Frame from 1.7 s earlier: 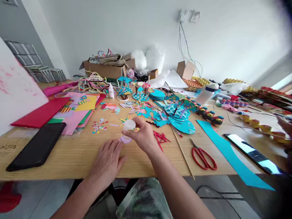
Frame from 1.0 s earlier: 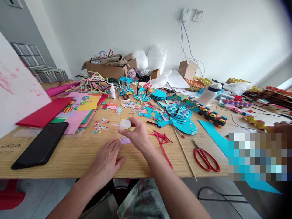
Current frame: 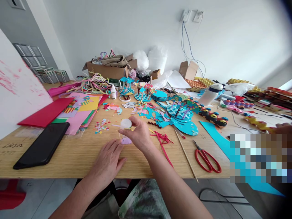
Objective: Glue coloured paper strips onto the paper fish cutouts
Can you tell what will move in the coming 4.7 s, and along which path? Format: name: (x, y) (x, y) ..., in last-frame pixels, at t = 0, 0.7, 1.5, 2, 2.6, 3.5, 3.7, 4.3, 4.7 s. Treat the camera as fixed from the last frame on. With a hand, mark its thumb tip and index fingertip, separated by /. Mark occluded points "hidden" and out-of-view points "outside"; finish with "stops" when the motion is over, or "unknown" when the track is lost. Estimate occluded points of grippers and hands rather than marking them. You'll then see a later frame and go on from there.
white glue bottle with yellow label: (125, 125) (124, 125) (133, 126) (130, 128) (128, 124) (123, 125) (130, 125) (145, 124) (155, 124)
left hand: (124, 156)/(125, 146) (123, 157)/(125, 146) (124, 156)/(125, 147) (124, 157)/(125, 147) (123, 157)/(125, 147) (123, 157)/(124, 146) (123, 157)/(125, 147) (124, 157)/(124, 148) (120, 151)/(123, 146)
right hand: (120, 130)/(127, 128) (117, 130)/(124, 127) (127, 130)/(133, 128) (124, 133)/(131, 130) (122, 129)/(129, 126) (118, 129)/(127, 128) (123, 130)/(131, 127) (139, 125)/(145, 122) (157, 120)/(158, 118)

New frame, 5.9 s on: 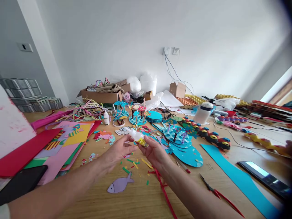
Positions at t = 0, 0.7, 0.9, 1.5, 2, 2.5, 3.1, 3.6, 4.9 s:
white glue bottle with yellow label: (137, 137) (142, 126) (148, 120) (150, 121) stops
long red paper strip: (165, 195) (165, 195) (165, 195) (165, 195) (165, 195) (168, 199) (157, 211) outside (145, 213)
left hand: (137, 144)/(137, 137) (148, 131)/(145, 128) (148, 126)/(145, 120) (130, 133)/(131, 132) (125, 148)/(128, 146) (135, 166)/(136, 164) (129, 178)/(131, 172) (128, 211)/(132, 204) (120, 188)/(126, 182)
right hand: (144, 136)/(146, 137) (141, 135)/(143, 132) (145, 128)/(148, 125) (149, 125)/(151, 123) (153, 129)/(153, 127) (166, 199)/(170, 201) (157, 216)/outside outside outside

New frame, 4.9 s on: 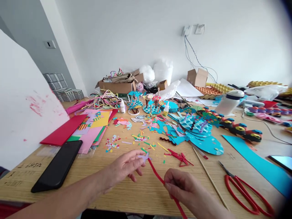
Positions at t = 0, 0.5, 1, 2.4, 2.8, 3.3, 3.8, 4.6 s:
long red paper strip: (164, 182) (153, 187) (154, 185) (156, 183) (149, 183) (151, 183) (156, 183) (144, 188)
left hand: (144, 159)/(147, 157) (148, 166)/(146, 165) (145, 159)/(142, 158) (153, 161)/(148, 160) (148, 159)/(145, 160) (148, 157)/(143, 158) (147, 157)/(144, 159) (135, 156)/(134, 159)
right hand: (165, 185)/(169, 191) (150, 188)/(156, 192) (160, 184)/(163, 193) (156, 187)/(152, 185) (155, 194)/(145, 188) (158, 193)/(148, 187) (164, 190)/(154, 186) (146, 186)/(140, 186)

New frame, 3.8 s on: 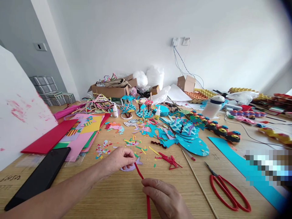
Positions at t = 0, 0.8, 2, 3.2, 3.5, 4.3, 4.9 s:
long red paper strip: (146, 187) (133, 194) (133, 193) (131, 192) stops
left hand: (137, 162)/(134, 164) (125, 161)/(124, 164) stops
right hand: (151, 195)/(142, 191) (135, 192)/(129, 192) (133, 187)/(129, 191) stops

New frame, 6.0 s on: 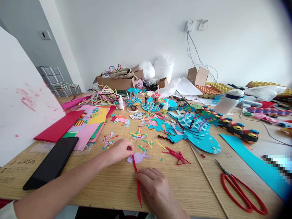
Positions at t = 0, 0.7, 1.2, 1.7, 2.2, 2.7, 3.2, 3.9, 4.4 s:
long red paper strip: (138, 180) (168, 175) (194, 157) stops
short yellow paper strip: (161, 145) (161, 145) (161, 145) (161, 145) (158, 145) (148, 150) (142, 155) (136, 159) (134, 159)
left hand: (131, 152)/(132, 154) (151, 146)/(152, 148) (157, 141)/(162, 144) (155, 141)/(158, 144) (153, 144)/(158, 146) (144, 147)/(142, 149) (139, 152)/(138, 154) (133, 152)/(133, 156) (131, 152)/(131, 156)
right hand: (142, 176)/(135, 180) (172, 173)/(163, 171) (208, 161)/(191, 151) (188, 154)/(179, 150) (162, 148)/(159, 150) (153, 155)/(153, 162) (148, 162)/(143, 163) (143, 167)/(140, 171) (139, 168)/(136, 173)

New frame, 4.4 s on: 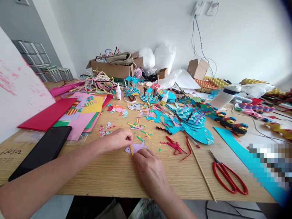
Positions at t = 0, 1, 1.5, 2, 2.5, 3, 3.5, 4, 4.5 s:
long wooden stick: (201, 168) (201, 168) (201, 168) (201, 168) (201, 168) (201, 168) (201, 168) (201, 165) (213, 156)
left hand: (130, 142)/(129, 146) (128, 142)/(130, 145) (128, 142)/(129, 145) (128, 142)/(129, 146) (128, 142)/(129, 146) (128, 142)/(130, 144) (129, 142)/(130, 145) (129, 142)/(129, 145) (135, 132)/(136, 133)

